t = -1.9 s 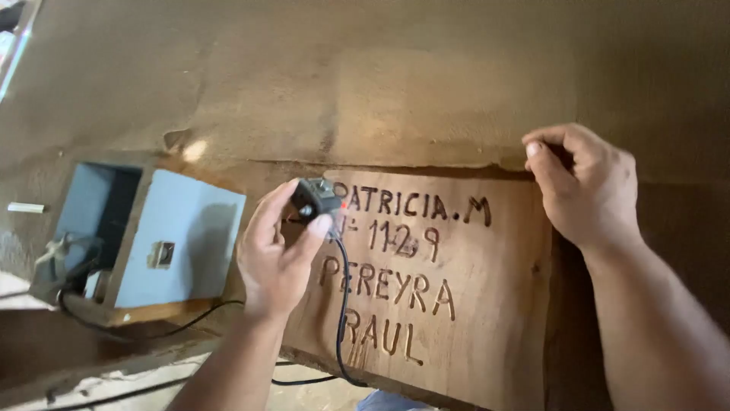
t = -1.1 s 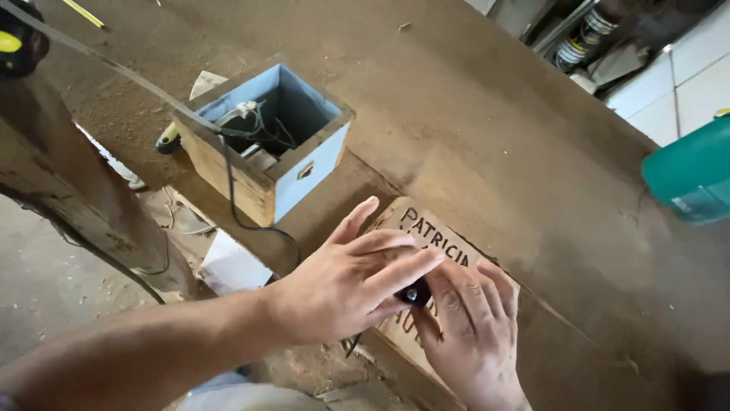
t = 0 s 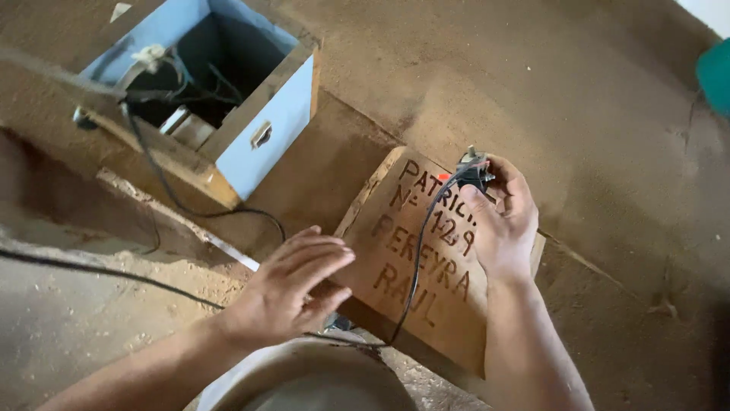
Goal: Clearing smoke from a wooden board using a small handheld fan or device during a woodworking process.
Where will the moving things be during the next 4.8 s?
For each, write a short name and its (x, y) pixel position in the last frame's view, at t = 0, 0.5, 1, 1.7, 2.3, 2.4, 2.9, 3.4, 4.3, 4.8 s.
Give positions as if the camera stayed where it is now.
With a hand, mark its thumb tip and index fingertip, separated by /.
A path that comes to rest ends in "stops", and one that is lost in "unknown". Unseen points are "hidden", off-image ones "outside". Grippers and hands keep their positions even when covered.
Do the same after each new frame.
black wood-burning tool with glowing tip: (473, 174) (455, 172) (450, 163) (454, 166) (462, 168) (464, 169) (458, 168) (456, 171) (452, 162) (457, 165)
thin black power cord: (408, 299) (405, 294) (400, 281) (401, 284) (406, 288) (406, 286) (398, 299) (400, 298) (401, 281) (404, 283)
left hand: (348, 293)/(350, 257) (312, 247)/(317, 220) (303, 246)/(312, 219) (313, 198)/(307, 156) (299, 185)/(281, 134) (300, 186)/(281, 134) (311, 224)/(320, 198) (311, 222)/(323, 206) (312, 219)/(323, 202) (318, 226)/(330, 211)
right hand: (466, 186)/(481, 159) (450, 185)/(467, 160) (445, 176)/(460, 152) (453, 178)/(466, 153) (460, 182)/(475, 155) (461, 183)/(477, 157) (448, 183)/(471, 158) (449, 187)/(471, 159) (447, 176)/(460, 150) (451, 180)/(465, 155)

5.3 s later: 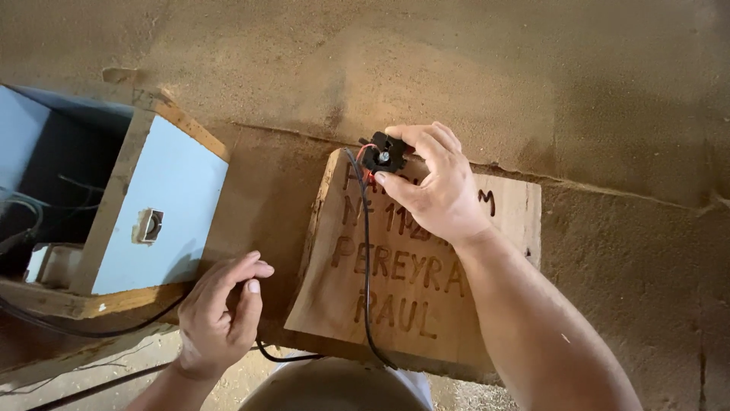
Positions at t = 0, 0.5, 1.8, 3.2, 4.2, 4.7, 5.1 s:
black wood-burning tool with glowing tip: (384, 153) (376, 165) (382, 161) (377, 166) (372, 154) (342, 144) (346, 145)
thin black power cord: (367, 308) (363, 316) (360, 315) (362, 317) (359, 319) (344, 316) (348, 310)
left hand: (249, 280)/(258, 258) (247, 280)/(255, 259) (242, 282)/(250, 256) (238, 283)/(246, 258) (231, 285)/(243, 264) stops
right hand: (382, 174)/(385, 142) (377, 186)/(377, 152) (381, 181)/(386, 144) (374, 184)/(379, 150) (373, 176)/(378, 135) (339, 164)/(349, 123) (348, 166)/(352, 131)

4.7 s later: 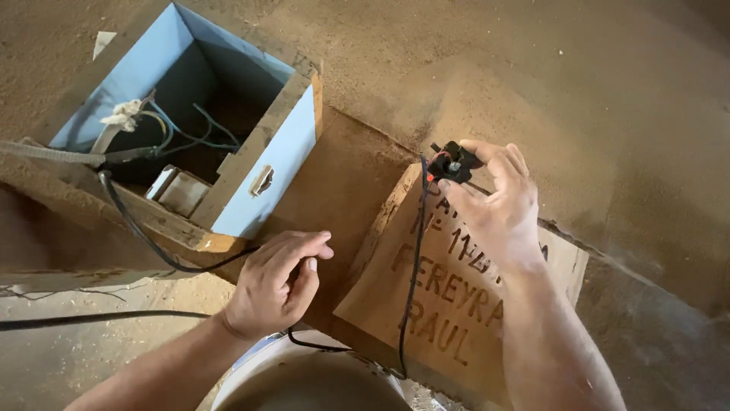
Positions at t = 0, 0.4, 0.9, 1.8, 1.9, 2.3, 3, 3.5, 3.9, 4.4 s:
black wood-burning tool with glowing tip: (453, 163) (452, 165) (450, 165) (441, 183) (440, 185) (444, 176) (450, 166) (456, 169) (459, 177) (448, 176)
thin black power cord: (405, 320) (407, 315) (406, 315) (392, 322) (392, 323) (394, 322) (392, 318) (390, 320) (384, 322) (382, 322)
right hand: (442, 180)/(466, 148) (448, 184)/(459, 154) (444, 184)/(459, 149) (439, 200)/(443, 166) (438, 202)/(445, 169) (440, 192)/(450, 157) (445, 186)/(458, 152) (452, 189)/(466, 154) (451, 192)/(469, 159) (441, 194)/(455, 161)

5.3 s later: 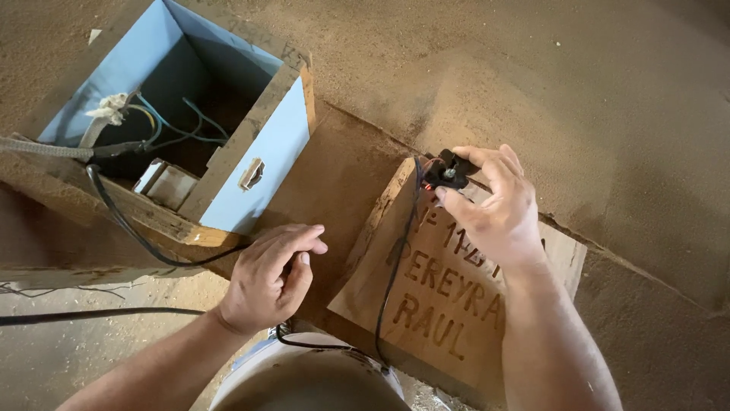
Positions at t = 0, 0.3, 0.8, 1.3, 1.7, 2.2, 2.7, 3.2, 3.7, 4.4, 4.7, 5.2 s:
black wood-burning tool with glowing tip: (448, 171) (457, 170) (453, 162) (444, 159) (440, 165) (433, 177) (442, 168) (458, 171) (450, 178) (438, 200) (432, 196) (429, 195)
thin black power cord: (379, 317) (382, 317) (387, 316) (385, 316) (378, 318) (380, 322) (381, 320) (382, 323) (378, 318) (318, 253) (310, 239) (312, 238)
left hand: (304, 254)/(323, 233) (304, 254)/(323, 232) (302, 252)/(322, 230) (300, 252)/(320, 229) (300, 252)/(320, 230) (301, 253)/(321, 231) (300, 254)/(322, 230) (301, 253)/(321, 231) (358, 304)/(364, 261) (301, 261)/(317, 253) (288, 243)/(297, 234) (293, 246)/(301, 226)
right hand: (441, 188)/(459, 155) (451, 186)/(469, 153) (446, 177)/(464, 144) (436, 175)/(458, 144) (431, 183)/(450, 148) (428, 195)/(442, 162) (434, 186)/(450, 151) (450, 188)/(467, 155) (441, 201)/(464, 159) (433, 221)/(452, 183) (430, 217)/(448, 181) (424, 215)/(443, 177)

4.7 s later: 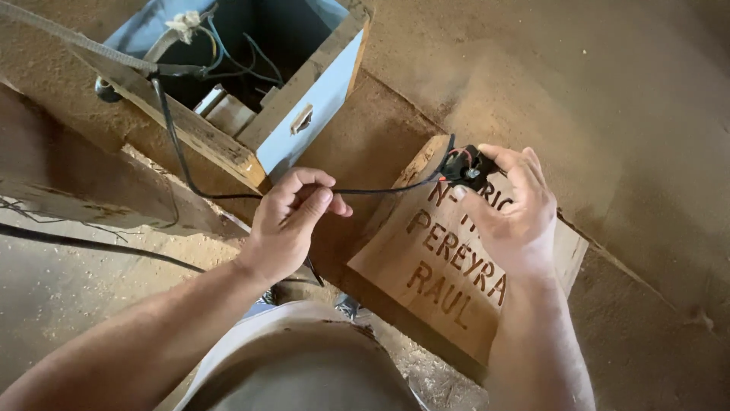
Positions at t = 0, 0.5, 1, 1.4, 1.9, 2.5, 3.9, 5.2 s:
black wood-burning tool with glowing tip: (467, 168) (464, 167) (460, 166) (461, 169) (456, 174) (450, 183) (459, 177) (472, 174)
left hand: (327, 192)/(335, 186) (331, 196)/(339, 180) (332, 197)/(338, 181) (330, 198)/(339, 180) (330, 199)/(337, 180) (330, 198)/(335, 180) (332, 198)/(337, 179) (336, 208)/(347, 186)
right hand: (462, 188)/(484, 155) (456, 185)/(479, 151) (453, 183)/(472, 151) (453, 186)/(473, 153) (451, 192)/(470, 158) (445, 200)/(460, 168) (449, 195)/(472, 159) (465, 192)/(488, 159)

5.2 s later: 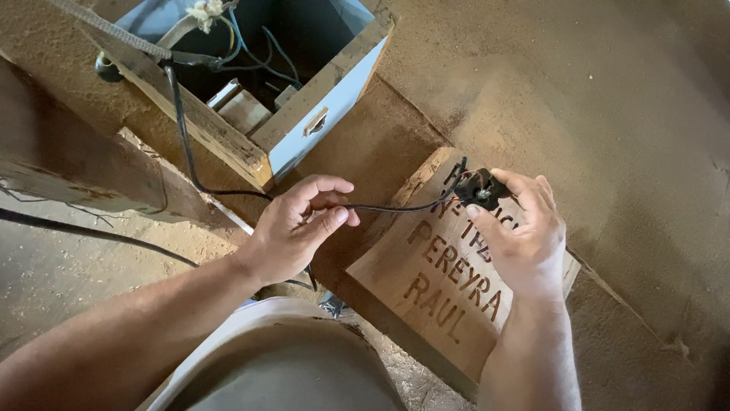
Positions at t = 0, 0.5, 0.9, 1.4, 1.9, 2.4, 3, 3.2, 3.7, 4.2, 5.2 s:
black wood-burning tool with glowing tip: (480, 190) (477, 189) (472, 196) (467, 200) (467, 201) (473, 195) (476, 187) (477, 189) (466, 199) (466, 197) (464, 187)
right hand: (472, 208)/(497, 177) (468, 205)/(494, 174) (464, 211)/(488, 181) (459, 217)/(480, 185) (456, 217)/(479, 187) (465, 211)/(489, 182) (465, 201)/(489, 171) (467, 202)/(491, 174) (455, 216)/(477, 185) (460, 214)/(480, 179) (452, 202)/(478, 171)

